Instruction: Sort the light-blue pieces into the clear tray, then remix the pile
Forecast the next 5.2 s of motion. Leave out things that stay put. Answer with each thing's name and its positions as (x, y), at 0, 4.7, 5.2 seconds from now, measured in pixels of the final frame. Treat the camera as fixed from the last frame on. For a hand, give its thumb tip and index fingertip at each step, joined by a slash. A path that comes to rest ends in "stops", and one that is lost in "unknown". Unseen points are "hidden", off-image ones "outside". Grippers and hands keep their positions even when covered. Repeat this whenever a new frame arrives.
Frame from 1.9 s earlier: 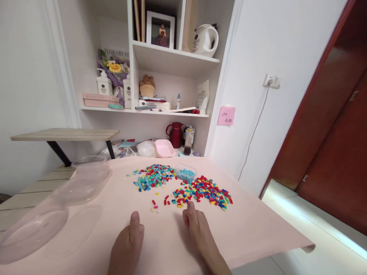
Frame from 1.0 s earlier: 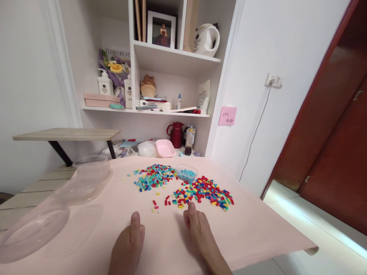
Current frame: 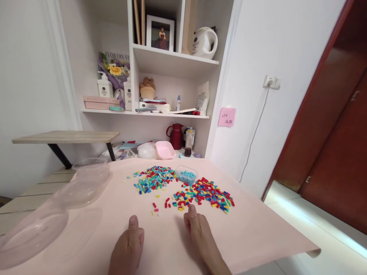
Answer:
left hand: (136, 217)/(137, 255) (142, 187)/(141, 186) (137, 188)/(134, 180)
right hand: (189, 206)/(193, 232) (180, 178)/(176, 180) (174, 182)/(172, 181)

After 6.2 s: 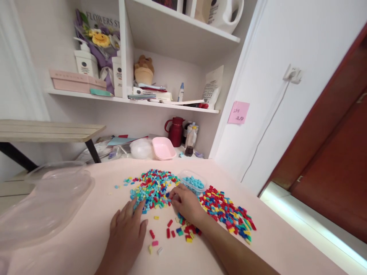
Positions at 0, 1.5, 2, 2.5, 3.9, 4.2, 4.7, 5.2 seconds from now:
right hand: (176, 202)/(169, 199) (197, 177)/(194, 174) (169, 205)/(167, 203) (171, 207)/(164, 202) (188, 184)/(182, 182) (170, 206)/(161, 202) (173, 205)/(168, 202) (171, 206)/(168, 205)

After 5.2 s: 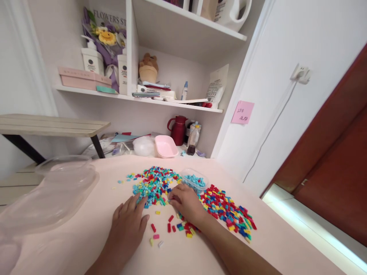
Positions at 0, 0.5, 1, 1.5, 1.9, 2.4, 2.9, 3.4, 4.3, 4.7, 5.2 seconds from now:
left hand: (142, 215)/(146, 199) (141, 215)/(146, 200) (141, 215)/(146, 199) (142, 214)/(145, 198) (142, 213)/(145, 198) (143, 213)/(145, 198) (142, 210)/(144, 197) (146, 206)/(148, 195) (138, 202)/(140, 192) (147, 214)/(150, 199) (154, 213)/(160, 199)
right hand: (172, 202)/(170, 201) (187, 181)/(185, 182) (200, 173)/(199, 175) (201, 173)/(200, 176) (201, 173)/(198, 174) (202, 173)/(198, 173) (201, 174)/(197, 174) (198, 176)/(195, 177) (197, 176)/(194, 178) (196, 177)/(193, 179) (193, 178)/(191, 182)

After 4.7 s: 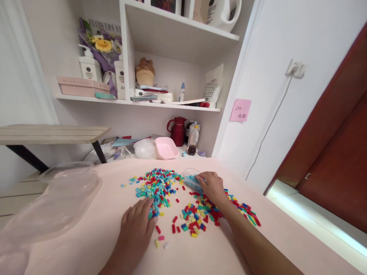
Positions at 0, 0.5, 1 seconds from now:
left hand: (151, 216)/(153, 201) (158, 215)/(163, 201) (148, 205)/(150, 197)
right hand: (198, 176)/(195, 179) (195, 178)/(193, 182) (190, 180)/(188, 183)

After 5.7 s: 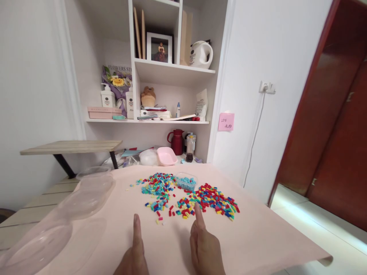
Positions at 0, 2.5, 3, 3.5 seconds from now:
clear tray of light-blue pieces: (186, 182) (186, 182) (186, 181) (170, 178)
right hand: (195, 230)/(200, 207) (209, 193)/(207, 187) (196, 177)/(196, 180) (181, 172)/(178, 170)

